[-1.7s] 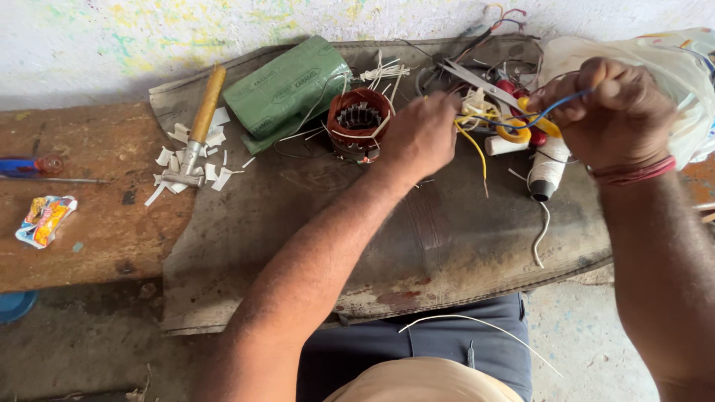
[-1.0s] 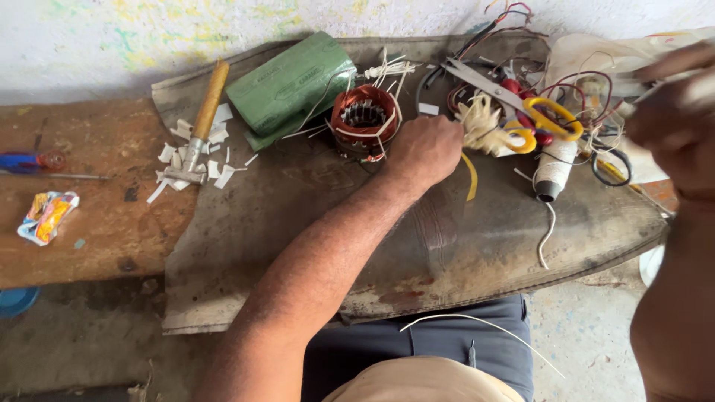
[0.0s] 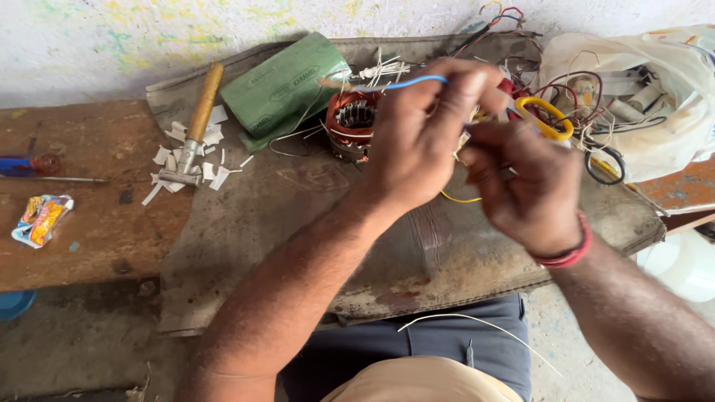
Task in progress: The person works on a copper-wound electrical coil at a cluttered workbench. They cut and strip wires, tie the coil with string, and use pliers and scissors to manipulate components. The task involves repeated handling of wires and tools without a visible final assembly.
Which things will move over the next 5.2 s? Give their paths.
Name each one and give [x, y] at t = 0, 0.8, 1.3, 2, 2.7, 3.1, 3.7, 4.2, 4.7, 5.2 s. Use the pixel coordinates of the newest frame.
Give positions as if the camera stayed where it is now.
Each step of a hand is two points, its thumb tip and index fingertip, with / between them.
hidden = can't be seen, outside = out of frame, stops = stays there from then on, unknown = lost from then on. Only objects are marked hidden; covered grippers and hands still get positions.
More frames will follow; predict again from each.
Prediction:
blue wire: [416, 82] [410, 184] [439, 209] [423, 201] [418, 196] [421, 195] [419, 195] [424, 195] [429, 194] [428, 199]
yellow-handled scissors: [527, 109] [527, 109] [527, 109] [510, 103] [576, 76] [610, 36] [631, 60] [527, 169] [527, 172] [499, 152]
tied bundle of cream sleeves: [471, 130] [452, 130] [470, 132] [470, 125] stops
left hand: [478, 82]/[492, 88] [380, 94]/[393, 83] [480, 128]/[480, 142] [456, 129]/[459, 127] [450, 120]/[451, 118] [450, 121]/[453, 118] [450, 122]/[453, 117] [450, 111]/[448, 107] [465, 109]/[459, 109] [448, 124]/[468, 105]
right hand: [475, 145]/[480, 140] [475, 154]/[468, 141] [483, 162]/[476, 150] [510, 138]/[520, 99] [608, 107]/[556, 81] [675, 40]/[605, 27] [647, 107]/[615, 49] [585, 181]/[500, 191] [573, 184]/[498, 198] [510, 161]/[476, 166]

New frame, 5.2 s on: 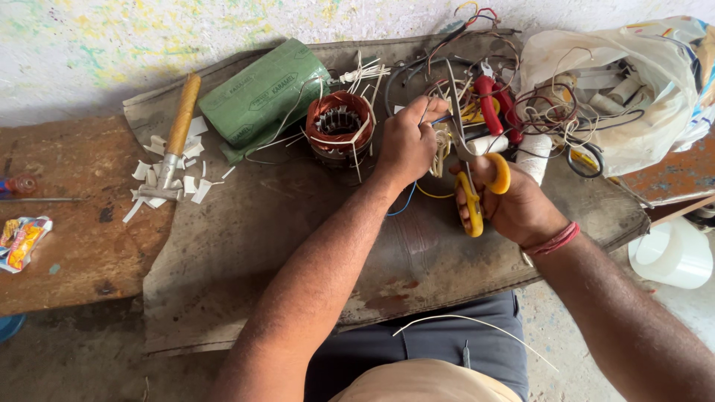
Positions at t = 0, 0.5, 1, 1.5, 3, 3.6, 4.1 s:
blue wire: [407, 203] [407, 203] [407, 204] [406, 204] [405, 200] [294, 159] [314, 173]
yellow-handled scissors: [469, 159] [466, 163] [473, 159] [469, 157] [507, 126] [493, 97] [513, 105]
tied bundle of cream sleeves: [441, 136] [441, 136] [441, 136] [441, 136] [441, 136] [441, 136] [420, 121]
left hand: [423, 126]/[441, 105] [421, 123]/[439, 106] [425, 123]/[443, 106] [429, 128]/[445, 106] [417, 112]/[432, 88] [276, 59]/[273, 33] [324, 98]/[332, 80]
right hand: [485, 162]/[452, 168] [471, 176]/[453, 175] [503, 160]/[457, 167] [500, 150]/[451, 157] [526, 150]/[494, 122] [508, 141]/[516, 117] [401, 158]/[410, 132]

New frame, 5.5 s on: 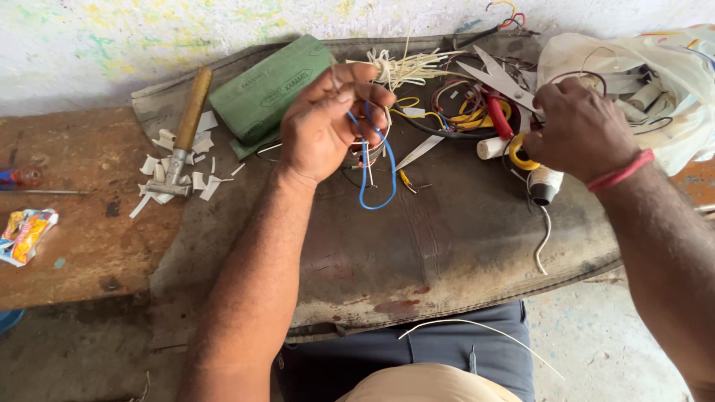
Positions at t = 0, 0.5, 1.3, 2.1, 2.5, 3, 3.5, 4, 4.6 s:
blue wire: [378, 173] [382, 167] [373, 169] [379, 175] [383, 176] [389, 173] [392, 172] [422, 161] [427, 158]
yellow-handled scissors: [520, 100] [522, 97] [627, 98] stops
red-handled cutting pliers: [498, 114] [498, 114] [498, 114] [497, 91] [503, 74] [483, 114] [483, 127] [487, 116] [479, 117]
left hand: [342, 95]/[367, 73] [378, 108]/[393, 92] [379, 111]/[399, 102] [389, 115]/[400, 111] [391, 115]/[396, 112] [393, 113]/[403, 108] [437, 87]/[438, 89] [445, 85]/[442, 85] [444, 78]/[441, 82]
right hand: [531, 137]/[543, 105] [522, 141]/[541, 108] [500, 98]/[498, 93] [494, 116]/[519, 104] [527, 83]/[534, 71] [449, 145]/[450, 130] [450, 161]/[443, 127] [442, 150]/[454, 135] [447, 142]/[457, 145]

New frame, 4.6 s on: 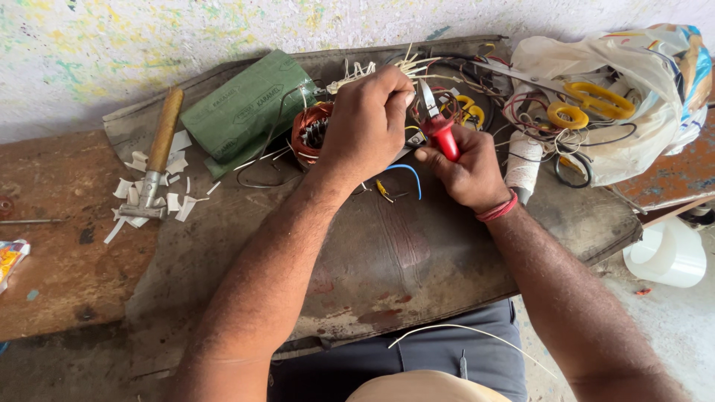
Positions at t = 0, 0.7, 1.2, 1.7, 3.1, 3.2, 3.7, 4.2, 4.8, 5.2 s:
blue wire: [399, 168] [362, 201] [382, 188] [388, 183] [374, 188] [370, 188] [370, 187] [362, 194] stops
yellow-handled scissors: [564, 98] [564, 98] [560, 93] [579, 139] [425, 119] [423, 119] [422, 122] [424, 129] [426, 121] [425, 128]
red-handled cutting pliers: [439, 128] [395, 149] stops
left hand: [410, 88]/[407, 93] [388, 92]/[389, 98] [400, 102]/[413, 87] [391, 85]/[395, 81] [377, 83]/[382, 86] [376, 84]/[381, 87] [378, 85]/[380, 89] [385, 84]/[393, 88] [384, 86]/[395, 87] [380, 91]/[388, 84]
right hand: [420, 150]/[431, 152] [482, 95]/[502, 75] [563, 116]/[573, 73] [584, 121]/[597, 98] [440, 173]/[451, 114] [440, 173]/[449, 115] [439, 176]/[445, 122] [436, 189]/[441, 126] [444, 178]/[448, 117] [437, 189]/[444, 129]

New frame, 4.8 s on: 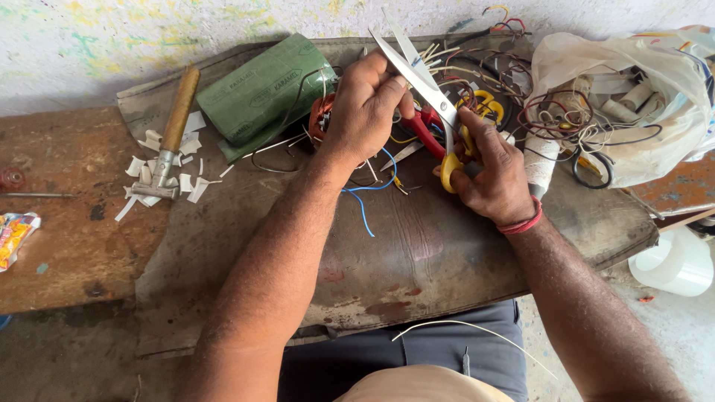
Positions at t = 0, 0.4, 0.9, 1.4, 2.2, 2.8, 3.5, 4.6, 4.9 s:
blue wire: [373, 188] [375, 184] [361, 191] [363, 189] [364, 189] [425, 142] [413, 118] [400, 154] [397, 150]
yellow-handled scissors: [446, 112] [445, 119] [447, 123] [452, 133] [453, 118] [457, 134] [457, 134] [465, 142] [439, 135]
left hand: [404, 75]/[415, 77] [398, 80]/[406, 73] [423, 97]/[405, 83] [431, 94]/[385, 94] [403, 77]/[404, 77] [414, 85]/[417, 92] [443, 95]/[436, 98] [398, 65]/[401, 71] [404, 68]/[407, 75]
right hand: [457, 172]/[466, 110] [451, 182]/[461, 122] [458, 182]/[460, 125] [459, 180]/[461, 131] [453, 156]/[454, 146] [443, 101]/[448, 97] [464, 89]/[489, 93] [465, 198]/[462, 135] [440, 206]/[448, 141]

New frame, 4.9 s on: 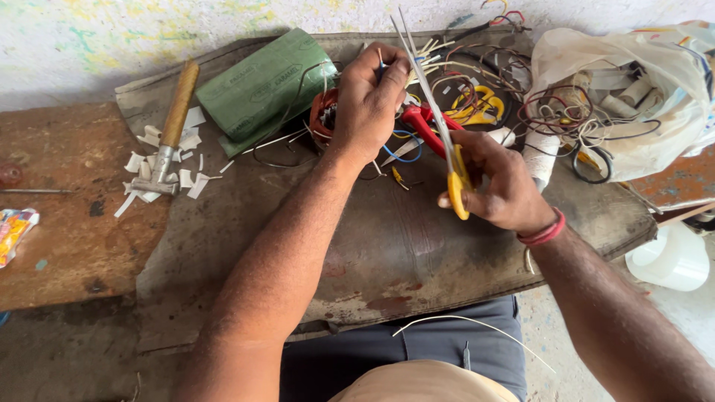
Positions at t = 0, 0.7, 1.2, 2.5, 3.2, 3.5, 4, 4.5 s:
blue wire: [400, 147] [401, 149] [398, 147] [390, 157] [322, 132] [312, 123] [286, 164] [268, 181]
yellow-handled scissors: [444, 132] [445, 125] [449, 129] [495, 104] stops
red-handled cutting pliers: [427, 127] [427, 127] [427, 127] [426, 116] [449, 73] [485, 68] stops
tied bundle of cream sleeves: [416, 65] [416, 65] [416, 65] [416, 65] [416, 65] [416, 65] [383, 73] [397, 74]
left hand: [408, 64]/[411, 72] [407, 67]/[408, 78] [405, 73]/[405, 79] [339, 53]/[414, 44] [209, 12]/[290, 5] [232, 31]/[267, 15] [242, 73]/[252, 57] [231, 103]/[243, 83]
right hand: [443, 204]/[452, 138] [452, 185]/[457, 129] [454, 185]/[456, 132] [426, 136]/[439, 102] [479, 44]/[481, 39] [418, 65]/[424, 51] [371, 74]/[373, 69] [375, 164]/[352, 128]

